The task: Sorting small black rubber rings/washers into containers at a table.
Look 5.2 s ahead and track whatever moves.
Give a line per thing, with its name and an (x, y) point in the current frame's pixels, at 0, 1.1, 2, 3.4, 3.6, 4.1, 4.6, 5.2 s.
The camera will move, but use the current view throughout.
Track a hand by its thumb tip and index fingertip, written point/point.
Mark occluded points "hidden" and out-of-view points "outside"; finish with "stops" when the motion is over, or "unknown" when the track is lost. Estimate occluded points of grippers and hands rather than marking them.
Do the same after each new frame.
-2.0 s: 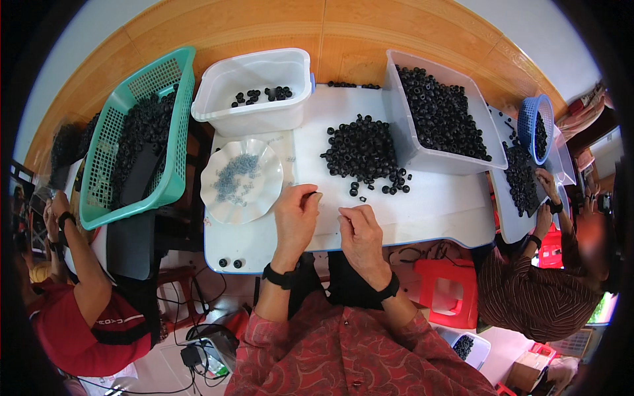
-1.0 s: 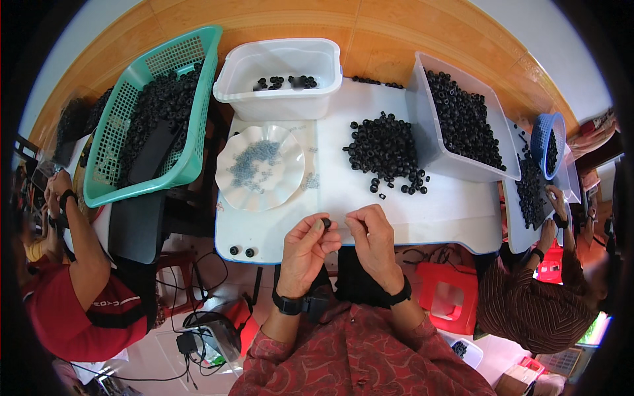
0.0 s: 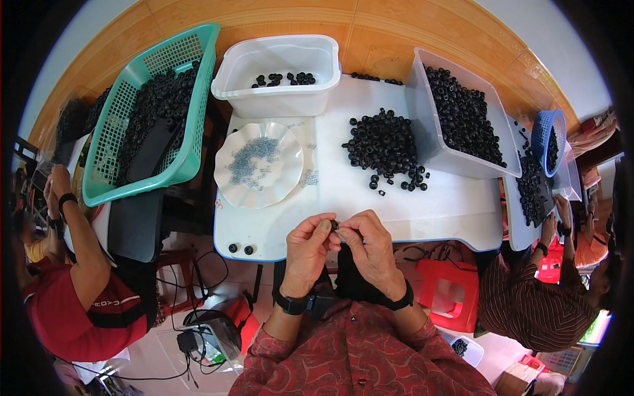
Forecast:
small black ring insert: (381, 193) (381, 193) (381, 193) hidden hidden (350, 224) stops
left hand: (326, 222)/(333, 215) (330, 223)/(341, 220) (333, 225)/(343, 223) (336, 227)/(345, 219) (336, 227)/(345, 221) (336, 225)/(347, 223) (336, 225)/(346, 221) (329, 223)/(340, 217)
right hand: (346, 229)/(347, 226) (349, 227)/(351, 229) (383, 200)/(387, 190) (356, 224)/(349, 213) (353, 226)/(345, 213) (353, 229)/(350, 221) stops

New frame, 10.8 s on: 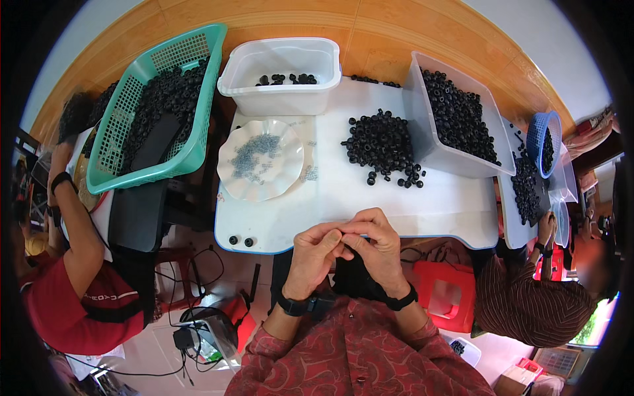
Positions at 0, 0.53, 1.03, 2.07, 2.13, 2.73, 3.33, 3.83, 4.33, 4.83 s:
round black cap: hidden (344, 231) (343, 231) (338, 231) (338, 231) (340, 233) (338, 232) (333, 230) stops
left hand: (336, 231)/(347, 222) (335, 231)/(343, 221) (332, 231)/(342, 220) (332, 232)/(338, 221) (333, 232)/(338, 222) (335, 233)/(340, 223) (333, 232)/(339, 222) (327, 227)/(337, 221) (319, 225)/(331, 219) (319, 224)/(331, 219)
right hand: (345, 238)/(342, 228) (352, 235)/(351, 224) (351, 233)/(352, 226) (347, 229)/(351, 227) (347, 228)/(352, 229) (344, 230)/(351, 238) (344, 232)/(348, 233) (340, 232)/(340, 224) (344, 233)/(340, 223) (341, 232)/(336, 219)

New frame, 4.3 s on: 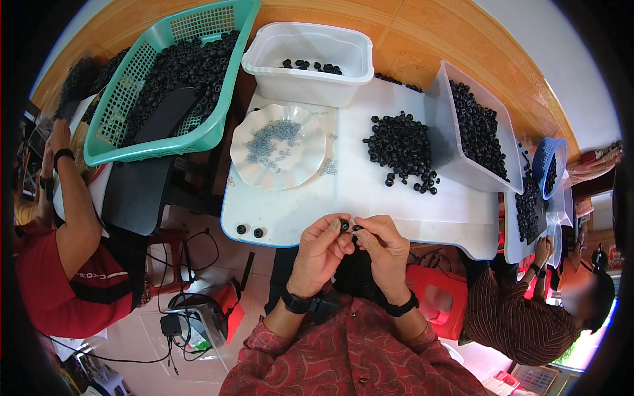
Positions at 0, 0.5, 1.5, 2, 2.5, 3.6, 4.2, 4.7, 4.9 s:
left hand: (335, 222)/(348, 217) (335, 221)/(348, 217) (337, 221)/(350, 215) (337, 223)/(347, 215) (341, 226)/(347, 219) (348, 236)/(349, 227) stops
right hand: (361, 233)/(359, 221) (358, 231)/(355, 218) (356, 230)/(355, 218) (355, 230)/(355, 220) (357, 230)/(357, 223) (350, 243)/(352, 236) (353, 238)/(355, 226) (339, 232)/(344, 216) (335, 235)/(346, 217)

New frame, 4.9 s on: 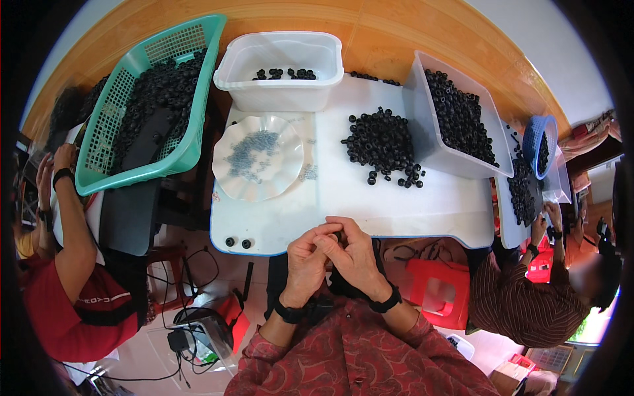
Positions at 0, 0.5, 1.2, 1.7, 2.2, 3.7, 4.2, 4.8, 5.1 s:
left hand: (330, 236)/(336, 226) (332, 231)/(338, 220) (333, 232)/(344, 231) (341, 239)/(347, 222) stops
right hand: (320, 239)/(331, 220) (327, 234)/(332, 211) (341, 241)/(340, 231) (353, 235)/(350, 226) stops

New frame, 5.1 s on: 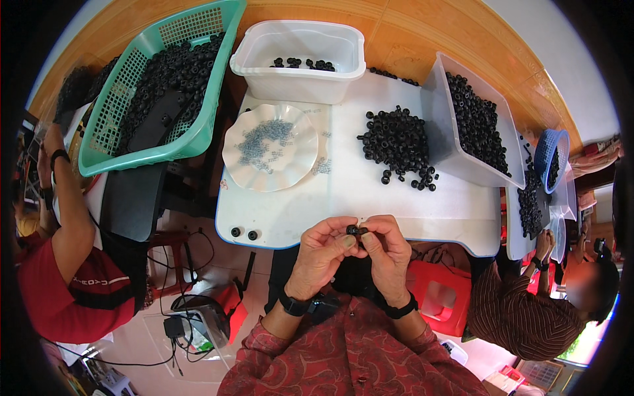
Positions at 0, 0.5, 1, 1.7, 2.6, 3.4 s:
right hand: (364, 235)/(364, 227) (364, 234)/(364, 227) (363, 236)/(364, 229) (361, 236)/(364, 230) (358, 240)/(361, 231) (326, 252)/(349, 223)

